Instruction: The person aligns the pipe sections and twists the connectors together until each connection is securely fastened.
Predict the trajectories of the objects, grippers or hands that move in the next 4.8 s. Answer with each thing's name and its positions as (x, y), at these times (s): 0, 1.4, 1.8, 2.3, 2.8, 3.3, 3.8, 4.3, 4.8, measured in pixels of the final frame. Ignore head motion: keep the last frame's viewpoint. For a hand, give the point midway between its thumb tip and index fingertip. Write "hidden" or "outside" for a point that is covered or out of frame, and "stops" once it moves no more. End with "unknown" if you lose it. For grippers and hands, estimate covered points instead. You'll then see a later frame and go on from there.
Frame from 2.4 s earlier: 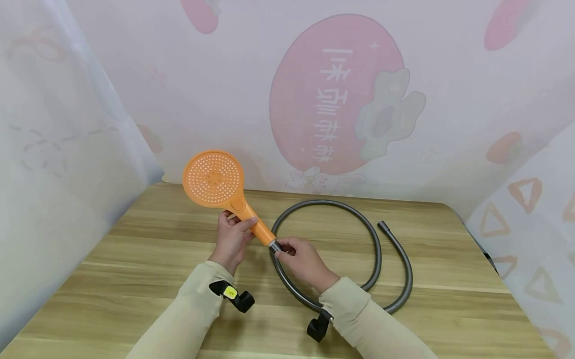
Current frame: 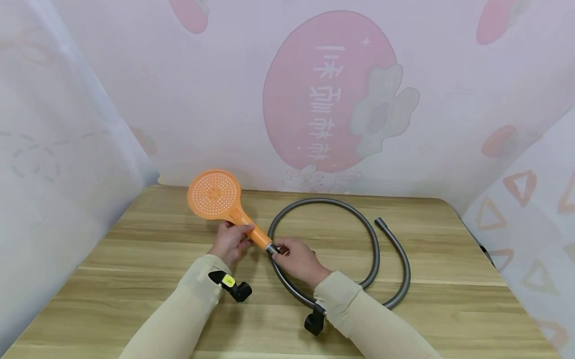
orange shower head: (224, 204) (224, 211) (224, 211) (224, 212) (225, 213) stops

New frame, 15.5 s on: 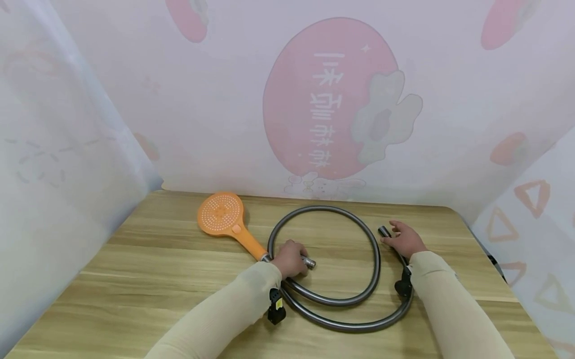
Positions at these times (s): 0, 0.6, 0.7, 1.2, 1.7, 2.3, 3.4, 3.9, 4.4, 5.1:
silver metal valve connector: (307, 261) (307, 260) (307, 260) (305, 257) (304, 254) (304, 251) (303, 245) (302, 238) (300, 235) (300, 232)
left hand: (296, 265) (296, 263) (296, 262) (296, 259) (297, 255) (298, 249) (296, 241) (294, 234) (293, 230) (292, 226)

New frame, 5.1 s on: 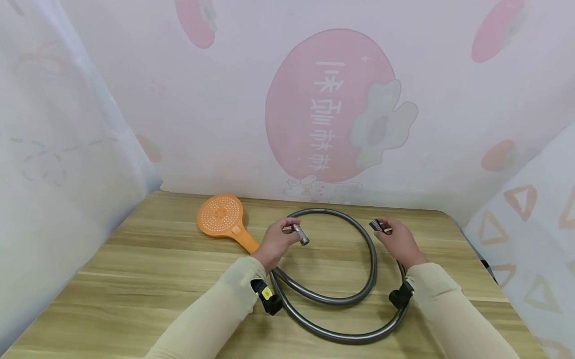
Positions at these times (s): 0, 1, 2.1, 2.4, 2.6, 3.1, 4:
silver metal valve connector: (299, 233) (300, 229) (309, 220) (314, 218) (316, 219) (322, 216) hidden
left hand: (292, 228) (293, 223) (301, 214) (305, 213) (308, 213) (315, 211) unknown

